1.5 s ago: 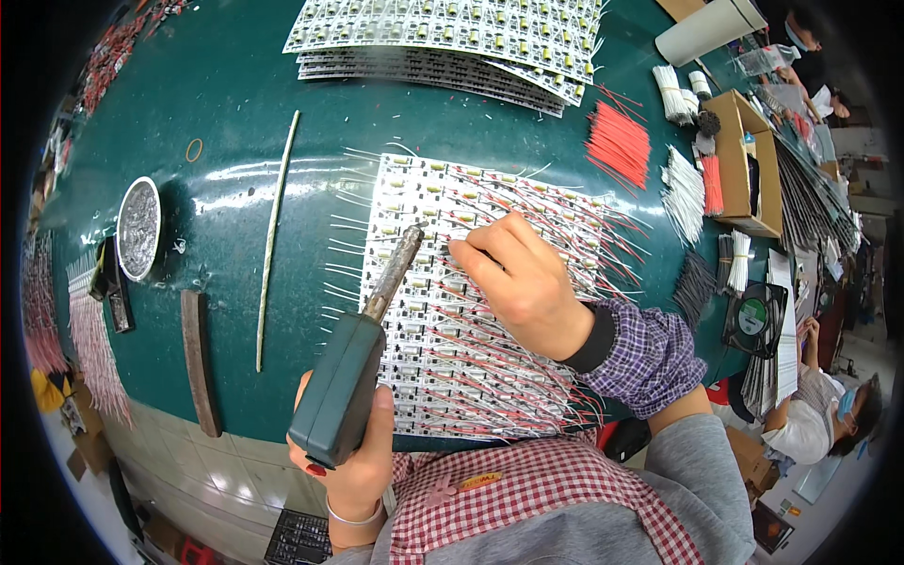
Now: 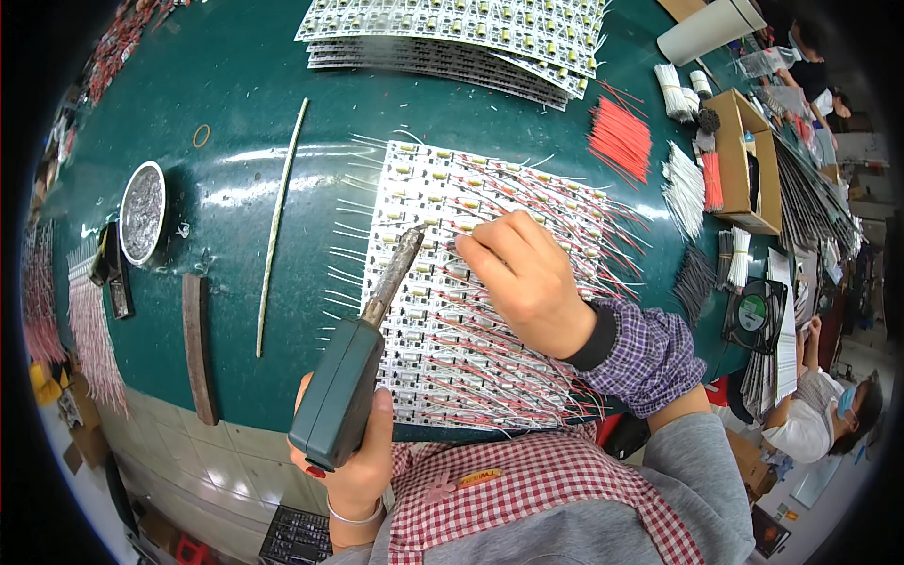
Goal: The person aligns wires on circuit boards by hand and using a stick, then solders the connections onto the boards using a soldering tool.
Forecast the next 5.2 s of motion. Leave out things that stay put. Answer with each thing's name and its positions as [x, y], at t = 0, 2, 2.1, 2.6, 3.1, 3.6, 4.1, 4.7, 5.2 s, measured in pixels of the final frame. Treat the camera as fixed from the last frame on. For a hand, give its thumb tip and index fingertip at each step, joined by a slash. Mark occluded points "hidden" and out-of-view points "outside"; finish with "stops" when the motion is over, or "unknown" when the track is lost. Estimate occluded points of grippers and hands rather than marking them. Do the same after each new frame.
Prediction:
dark green soldering gun: [355, 349] [330, 363] [187, 405] [160, 402] [338, 380] [371, 371] [378, 366] [358, 372] [356, 390]
left hand: [379, 393]/[356, 372] [353, 404]/[330, 394] [243, 424]/[212, 417] [178, 440]/[192, 408] [371, 434]/[333, 399] [394, 415]/[371, 400] [395, 412]/[376, 401] [378, 421]/[351, 398] [385, 432]/[358, 416]
right hand: [479, 272]/[466, 245] [477, 287]/[463, 264] [477, 288]/[462, 266] [486, 289]/[464, 269] [469, 306]/[455, 286] [471, 304]/[454, 282] [472, 303]/[450, 279] [470, 301]/[455, 283] [468, 321]/[450, 306]

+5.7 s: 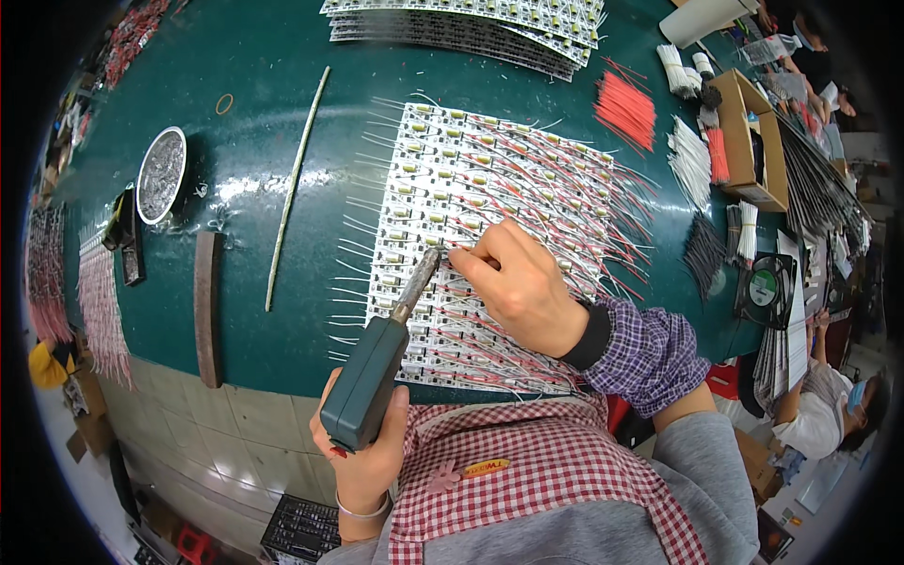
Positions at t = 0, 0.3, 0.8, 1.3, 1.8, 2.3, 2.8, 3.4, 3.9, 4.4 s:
dark green soldering gun: [380, 345] [381, 349] [353, 369] [371, 369] [382, 367] [376, 368] [371, 374] [366, 386] [379, 384] [376, 389]
left hand: [399, 394]/[380, 381] [400, 397]/[382, 385] [380, 409]/[353, 383] [392, 412]/[376, 398] [401, 412]/[386, 400] [398, 415]/[379, 400] [397, 415]/[377, 401] [392, 424]/[366, 406] [401, 428]/[385, 413] [400, 431]/[386, 417]
right hand: [478, 277]/[464, 258] [479, 276]/[464, 257] [478, 272]/[460, 256] [477, 294]/[456, 279] [475, 298]/[461, 279] [475, 299]/[460, 280] [475, 298]/[461, 279] [476, 294]/[459, 282] [471, 318]/[457, 301] [472, 308]/[453, 301]

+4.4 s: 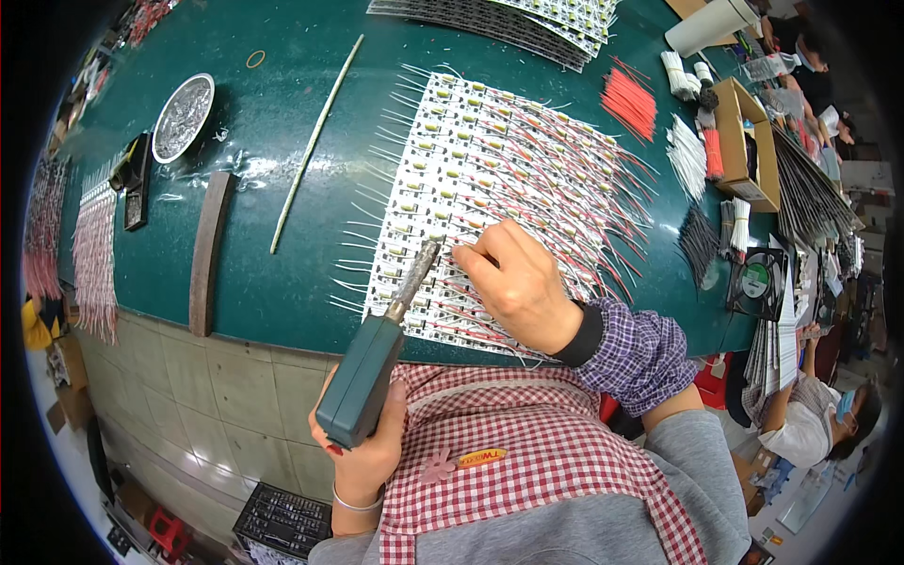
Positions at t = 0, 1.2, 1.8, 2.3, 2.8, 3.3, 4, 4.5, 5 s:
dark green soldering gun: [374, 343] [378, 355] [371, 364] [367, 374] [374, 379] [374, 380] [381, 376] [364, 388] [364, 393]
left hand: [396, 390]/[382, 374] [399, 401]/[381, 389] [393, 406]/[376, 392] [392, 413]/[373, 397] [396, 419]/[379, 410] [395, 421]/[379, 411] [398, 416]/[383, 409] [388, 426]/[368, 409] [390, 431]/[371, 418]
right hand: [479, 266]/[462, 254] [474, 287]/[465, 281] [474, 287]/[464, 281] [476, 297]/[464, 287] [463, 300]/[453, 296] [469, 306]/[459, 300] [466, 302]/[457, 298] [470, 305]/[459, 299] [463, 306]/[456, 304]

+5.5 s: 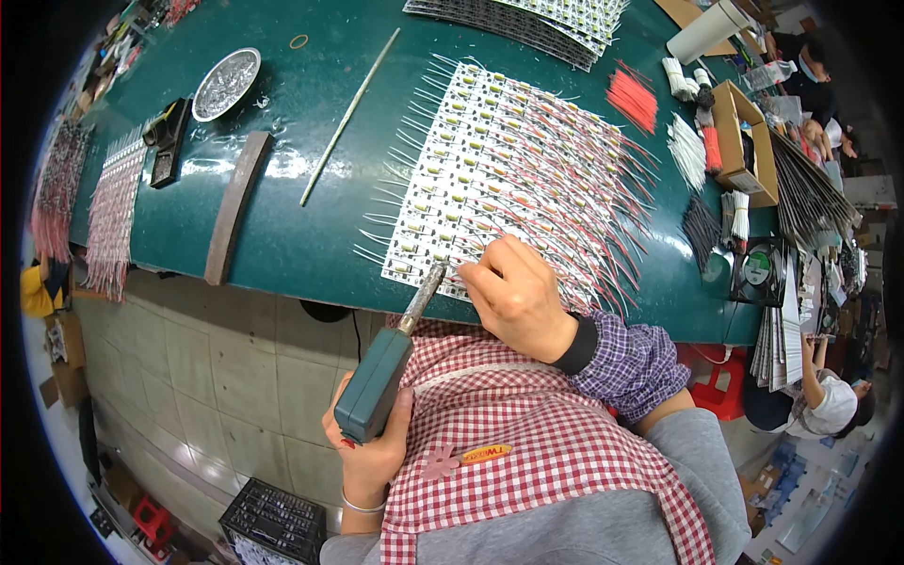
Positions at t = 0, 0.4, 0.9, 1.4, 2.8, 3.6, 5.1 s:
dark green soldering gun: [387, 352] [389, 355] [373, 359] [331, 337] [371, 367] [367, 371] [314, 352]
left hand: [403, 393]/[390, 384] [407, 396]/[392, 385] [400, 400]/[378, 386] [369, 370]/[352, 348] [395, 407]/[376, 395] [387, 406]/[371, 396] [359, 389]/[330, 365]
right hand: [470, 278]/[466, 272] [471, 276]/[468, 273] [470, 276]/[468, 274] [583, 273]/[587, 269] [462, 289]/[466, 289] [461, 289]/[463, 288] [584, 301]/[595, 303]

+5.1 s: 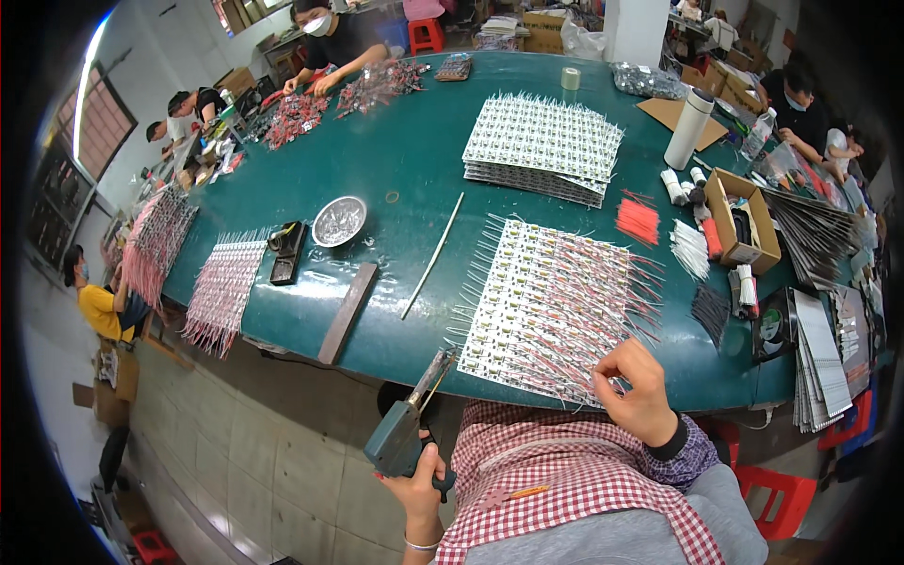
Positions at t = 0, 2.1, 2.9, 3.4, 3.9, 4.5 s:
dark green soldering gun: [401, 417] [259, 302] [257, 301] stops
left hand: [431, 447]/[411, 428] [256, 309]/[265, 321] [248, 308]/[256, 323] [249, 307]/[257, 329] [252, 307]/[257, 334] [259, 310]/[252, 338]

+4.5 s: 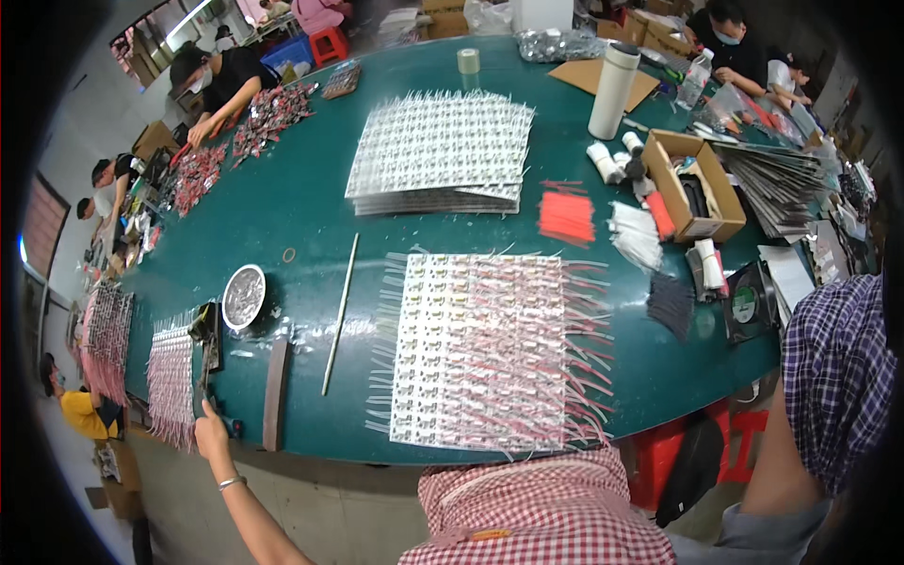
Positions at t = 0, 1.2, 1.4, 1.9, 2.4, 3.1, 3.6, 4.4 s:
long thin pale stick: [340, 314] [344, 311] [277, 280] [236, 397] outside [387, 492] [393, 496] [387, 442]
left hand: [205, 398]/[211, 424] [334, 343]/[323, 344] [296, 337]/[298, 341] outside [249, 544]/[242, 533] [409, 540]/[405, 528] [410, 542]/[405, 529] [401, 498]/[395, 487]
right hand: [753, 303]/[759, 296] [759, 289]/[763, 277] [762, 284]/[768, 271] [786, 300]/[793, 282] [824, 459]/[854, 432] [405, 435]/[387, 423] [400, 427]/[395, 422] [454, 412]/[440, 398]

